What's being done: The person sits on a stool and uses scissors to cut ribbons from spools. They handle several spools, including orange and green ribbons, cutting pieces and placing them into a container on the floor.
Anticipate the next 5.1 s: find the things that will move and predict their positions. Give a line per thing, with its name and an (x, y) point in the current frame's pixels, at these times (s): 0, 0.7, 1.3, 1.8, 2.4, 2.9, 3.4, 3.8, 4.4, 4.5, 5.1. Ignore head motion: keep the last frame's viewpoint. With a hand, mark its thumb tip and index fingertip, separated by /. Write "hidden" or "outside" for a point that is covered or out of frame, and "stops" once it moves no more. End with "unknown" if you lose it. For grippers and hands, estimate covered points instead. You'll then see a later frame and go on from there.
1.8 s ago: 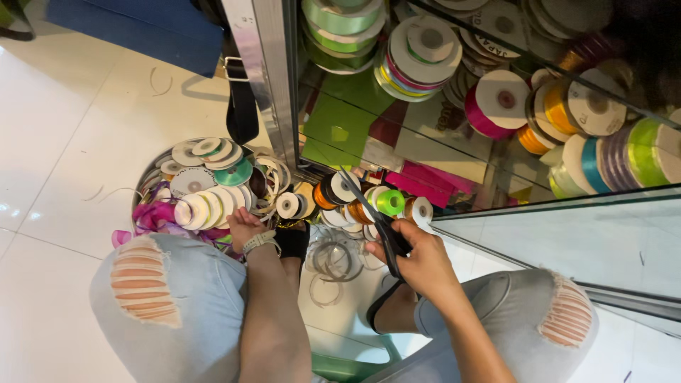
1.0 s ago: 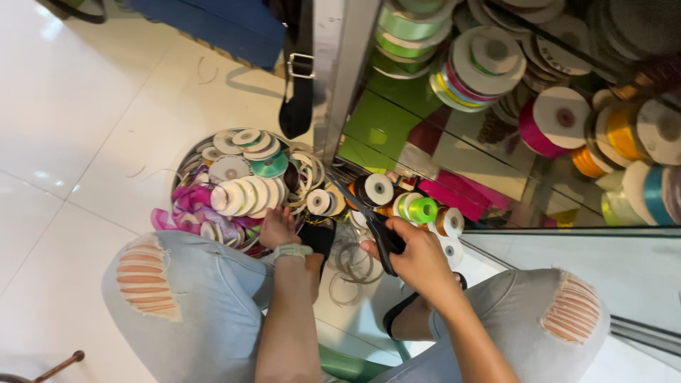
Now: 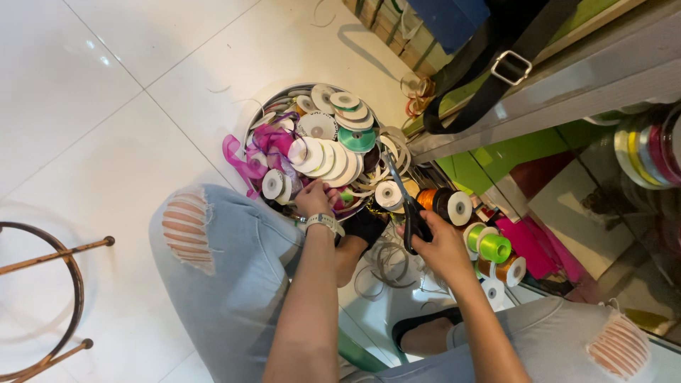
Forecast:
black-handled scissors: (406, 204) (414, 208) (447, 211) outside outside outside outside outside outside outside outside
thin white spool of orange ribbon: hidden (348, 166) (387, 179) (586, 250) outside outside (643, 308) outside (675, 302) (668, 301) (670, 289)
left hand: (320, 180)/(316, 180) (331, 179)/(333, 180) (387, 201)/(391, 206) (568, 277)/(562, 275) outside outside outside outside outside outside (672, 284)/(673, 238)
right hand: (401, 235)/(411, 220) (407, 235)/(414, 220) (433, 242)/(446, 227) (629, 282)/(659, 287) outside outside (662, 325)/outside (665, 319)/outside (648, 324)/(671, 315) (645, 322)/(672, 316) (659, 365)/(679, 347)

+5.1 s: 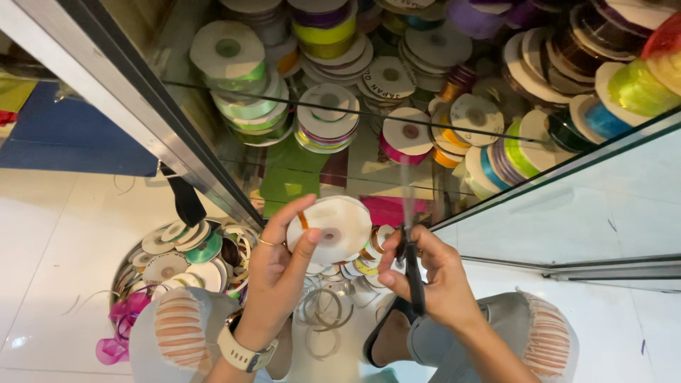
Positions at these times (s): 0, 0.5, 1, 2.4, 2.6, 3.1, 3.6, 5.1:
black-handled scissors: (410, 247) (398, 248) (399, 248) (397, 234) (399, 237) (387, 249) (397, 265) (392, 264)
thin white spool of orange ribbon: (330, 231) (325, 232) (328, 241) (335, 237) (323, 232) (318, 238) (355, 256) (328, 256)
left hand: (315, 233)/(312, 199) (303, 249)/(325, 248) (316, 237)/(295, 193) (325, 254)/(336, 257) (311, 244)/(299, 235) (296, 234)/(279, 217) (345, 263)/(358, 241) (314, 257)/(316, 242)
right hand: (379, 273)/(387, 249) (382, 274)/(410, 248) (382, 282)/(402, 266) (377, 264)/(385, 254) (376, 268)/(382, 252) (369, 284)/(368, 266) (373, 266)/(385, 258) (378, 305)/(397, 285)

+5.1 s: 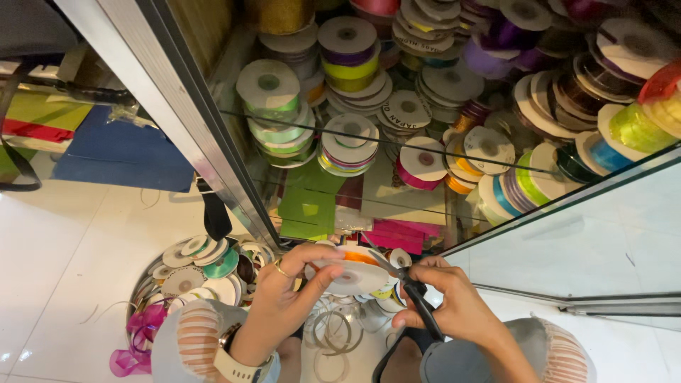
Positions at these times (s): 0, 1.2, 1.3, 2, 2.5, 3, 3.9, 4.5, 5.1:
black-handled scissors: (408, 283) (412, 286) (414, 285) (410, 276) (390, 287) (394, 293) (397, 296) (396, 297) (403, 293)
thin white spool of orange ribbon: (349, 270) (343, 269) (343, 271) (324, 252) (325, 248) (340, 262) (343, 270) (346, 279) (342, 282)
left hand: (336, 271)/(338, 257) (353, 286)/(349, 245) (353, 286)/(352, 261) (330, 262)/(321, 241) (322, 250)/(310, 202) (318, 262)/(328, 266) (319, 270)/(334, 277) (327, 277)/(346, 279) (324, 276)/(345, 277)
right hand: (394, 322)/(412, 304) (394, 321)/(416, 301) (396, 320)/(415, 300) (398, 313)/(418, 288) (381, 328)/(391, 314) (379, 337)/(385, 316) (378, 339)/(395, 323) (381, 342)/(396, 323) (385, 336)/(411, 324)

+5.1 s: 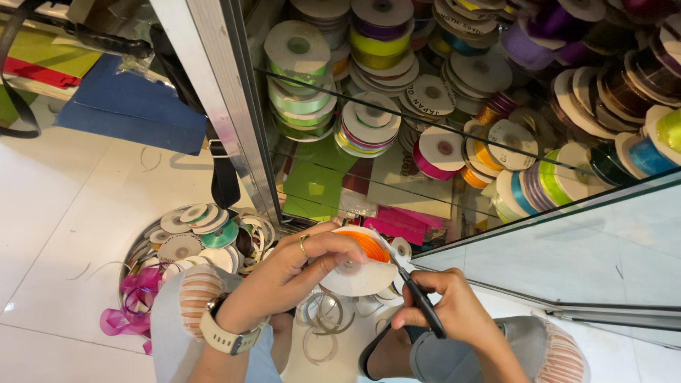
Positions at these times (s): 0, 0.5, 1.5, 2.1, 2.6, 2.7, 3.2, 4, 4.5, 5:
black-handled scissors: (409, 281) (402, 286) (414, 278) (412, 283) (416, 287) (417, 287) (422, 289) (413, 286) (412, 285) (419, 286)
thin white spool of orange ribbon: (356, 263) (354, 270) (364, 263) (359, 275) (355, 286) (355, 288) (354, 287) (362, 271) (358, 277) (350, 283)
left hand: (339, 255)/(360, 258) (344, 259)/(368, 272) (363, 269)/(371, 230) (360, 278)/(369, 262) (358, 289)/(370, 262) (357, 290)/(369, 264) (360, 291)/(370, 272) (368, 279)/(385, 265) (363, 279)/(377, 265) (357, 284)/(366, 266)
right hand: (388, 321)/(414, 312) (393, 335)/(401, 309) (394, 321)/(416, 304) (401, 331)/(420, 308) (413, 333)/(440, 311) (414, 333)/(451, 307) (419, 322)/(458, 305) (386, 322)/(426, 288) (394, 323)/(434, 298) (407, 316)/(447, 302)

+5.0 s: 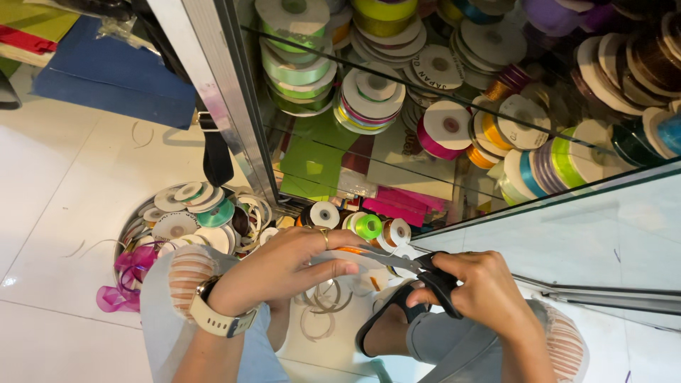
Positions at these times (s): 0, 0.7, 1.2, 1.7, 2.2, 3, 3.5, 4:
black-handled scissors: (419, 270) (415, 271) (417, 266) (409, 270) (405, 267) (420, 274) (416, 262) (412, 266)
thin white spool of orange ribbon: (349, 267) (349, 249) (357, 250) (355, 248) (353, 255) (347, 270) (352, 239) (361, 250)
left hand: (355, 269)/(365, 249) (360, 250)/(372, 235) (350, 236)/(367, 212) (333, 236)/(360, 245) (336, 238)/(363, 248) (340, 249)/(365, 270) (346, 234)/(362, 215) (349, 244)/(367, 246)
right hand: (407, 300)/(448, 287) (395, 309)/(418, 290) (408, 313)/(420, 299) (396, 318)/(410, 294) (396, 315)/(407, 295) (409, 318)/(430, 299) (396, 299)/(420, 289) (403, 319)/(402, 289)

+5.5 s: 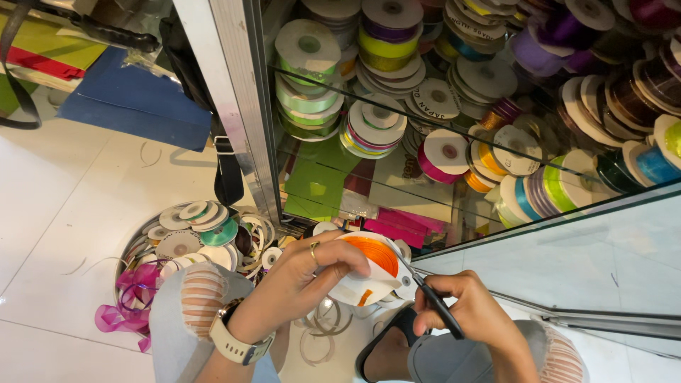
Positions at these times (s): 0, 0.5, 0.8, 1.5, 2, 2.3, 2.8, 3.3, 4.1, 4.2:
thin white spool of orange ribbon: (361, 269) (364, 254) (368, 265) (360, 271) (364, 274) (364, 265) (365, 276) (367, 276) (363, 276) (366, 268)
left hand: (349, 263)/(365, 271) (356, 254)/(362, 241) (360, 263)/(370, 261) (354, 264)/(372, 266) (367, 272)/(372, 242) (365, 268)/(365, 242) (366, 277)/(371, 258) (369, 277)/(370, 252) (358, 266)/(367, 252) (364, 272)/(364, 246)
right hand: (407, 325)/(424, 316) (395, 323)/(411, 307) (408, 331)/(403, 308) (405, 331)/(426, 315) (408, 325)/(428, 314) (407, 324)/(428, 312) (409, 339)/(418, 311) (415, 337)/(428, 315) (413, 331)/(431, 318) (409, 323)/(432, 311)

